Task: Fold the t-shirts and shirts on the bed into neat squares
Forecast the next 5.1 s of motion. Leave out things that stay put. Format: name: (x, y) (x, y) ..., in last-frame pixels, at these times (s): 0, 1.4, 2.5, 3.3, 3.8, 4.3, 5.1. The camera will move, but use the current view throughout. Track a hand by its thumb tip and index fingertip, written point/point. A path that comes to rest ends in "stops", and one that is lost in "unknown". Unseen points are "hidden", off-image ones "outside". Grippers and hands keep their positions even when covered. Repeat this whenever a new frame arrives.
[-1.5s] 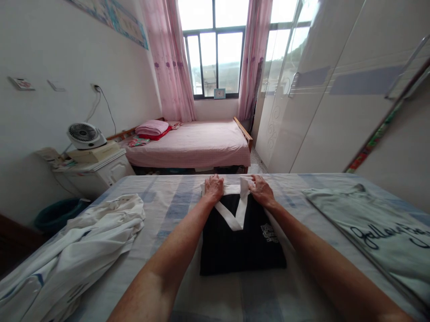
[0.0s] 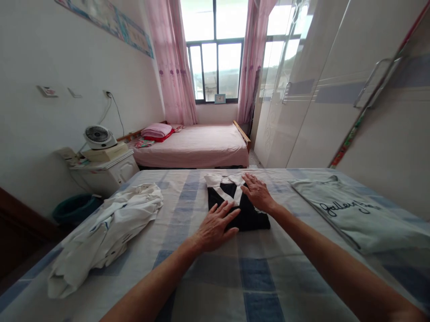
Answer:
black shirt with white collar: (236, 204) (278, 165) (360, 211) (350, 212) stops
left hand: (237, 230)/(241, 211) (220, 211)/(221, 202) (219, 211)/(219, 202) (217, 213)/(216, 201) (211, 183)/(208, 177) (212, 182)/(208, 176) (202, 189)/(199, 183)
right hand: (242, 188)/(241, 178) (286, 155)/(289, 152) (403, 215)/outside (262, 226)/(257, 213) (244, 178)/(247, 173) (240, 173)/(241, 170) (228, 213)/(227, 202)

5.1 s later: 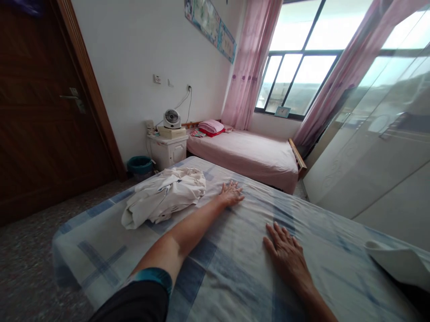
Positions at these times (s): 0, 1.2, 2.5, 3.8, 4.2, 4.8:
white t-shirt with striped sleeves: (163, 197) (280, 258) (279, 253) (296, 214) (294, 289) (292, 275)
crumpled white garment: (189, 180) (230, 229) (183, 199) stops
left hand: (244, 198)/(242, 191) (256, 201)/(251, 211) (183, 179)/(181, 178) (232, 168)/(231, 171) (244, 197)/(239, 198) (222, 172)/(223, 174)
right hand: (267, 239)/(268, 226) (300, 232)/(285, 232) (296, 231)/(288, 236) unknown

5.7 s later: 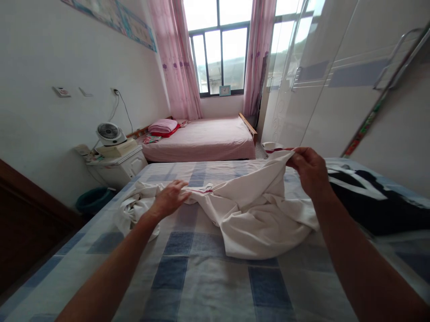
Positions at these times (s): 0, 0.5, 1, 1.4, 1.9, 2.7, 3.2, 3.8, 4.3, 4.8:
white t-shirt with striped sleeves: (259, 212) (256, 201) (241, 211) (244, 206) (233, 215) (234, 198) (230, 191) (243, 220) (241, 222) (241, 218)
left hand: (189, 192)/(189, 186) (211, 166)/(210, 173) (190, 206)/(202, 189) (186, 183)/(192, 175) (213, 178)/(210, 174) (192, 158)/(188, 155) (187, 204)/(192, 203) (182, 227)/(195, 209) (194, 173)/(191, 177) (218, 174)/(216, 178)
right hand: (292, 154)/(294, 154) (310, 146)/(310, 140) (271, 200)/(267, 191) (287, 180)/(285, 181) (288, 195)/(291, 192) (279, 159)/(281, 154) (273, 212)/(268, 213) (327, 216)/(316, 214) (284, 180)/(281, 172) (279, 170)/(275, 172)

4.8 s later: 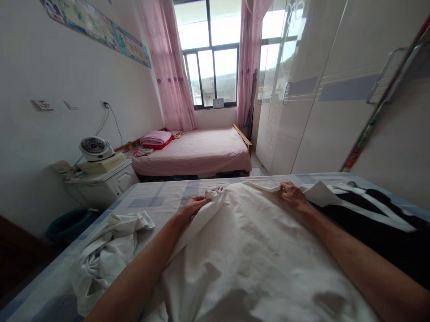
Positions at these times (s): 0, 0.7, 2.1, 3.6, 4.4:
white t-shirt with striped sleeves: (242, 255) (235, 240) (237, 246) (237, 246) (230, 248)
left hand: (212, 200)/(211, 202) (170, 174)/(164, 177) (195, 205)/(193, 197) (158, 287)/(169, 267) (183, 199)/(185, 194)
right hand: (281, 190)/(277, 192) (292, 166)/(293, 168) (224, 200)/(221, 192) outside (232, 214)/(229, 205)

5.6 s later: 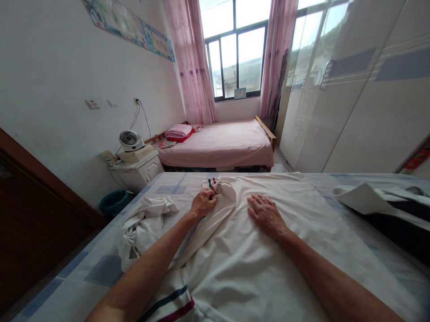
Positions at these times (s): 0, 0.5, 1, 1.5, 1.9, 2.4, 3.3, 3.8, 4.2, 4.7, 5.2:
white t-shirt with striped sleeves: (255, 249) (251, 247) (244, 246) (246, 241) (246, 241) (246, 239) (252, 242) (252, 242) (252, 242) (250, 247) (246, 247)
left hand: (215, 198)/(215, 200) (168, 190)/(169, 189) (186, 183)/(186, 185) (198, 180)/(197, 185) (208, 195)/(206, 194) (199, 177)/(200, 167) (217, 201)/(219, 195) (208, 192)/(208, 186) (178, 295)/(196, 253) (157, 308)/(170, 299) (152, 321)/(165, 291)
right hand: (250, 208)/(248, 200) (250, 208)/(248, 199) (251, 209)/(248, 200) (250, 209)/(248, 200) (250, 209)/(248, 200) (250, 209)/(248, 200) (234, 214)/(229, 201) (287, 197)/(287, 189) (360, 308)/(331, 272) outside/(371, 304) outside

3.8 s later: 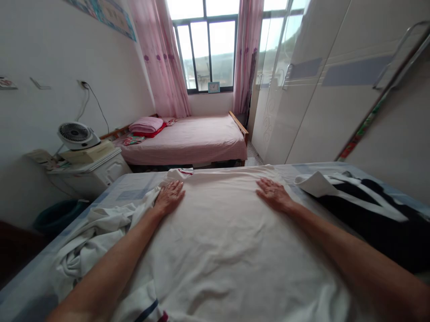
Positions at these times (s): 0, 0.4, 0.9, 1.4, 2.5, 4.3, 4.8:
white t-shirt with striped sleeves: (232, 237) (232, 237) (228, 244) (224, 245) (228, 248) (237, 210) (233, 199)
left hand: (183, 192)/(183, 185) outside/(168, 266) outside outside outside (149, 255)/(152, 223) (99, 230)/(110, 206)
right hand: (260, 188)/(260, 180) (320, 281)/(297, 253) (341, 306)/(326, 272) outside/(354, 298) outside/(398, 305) (323, 235)/(322, 221) (350, 203)/(347, 190)

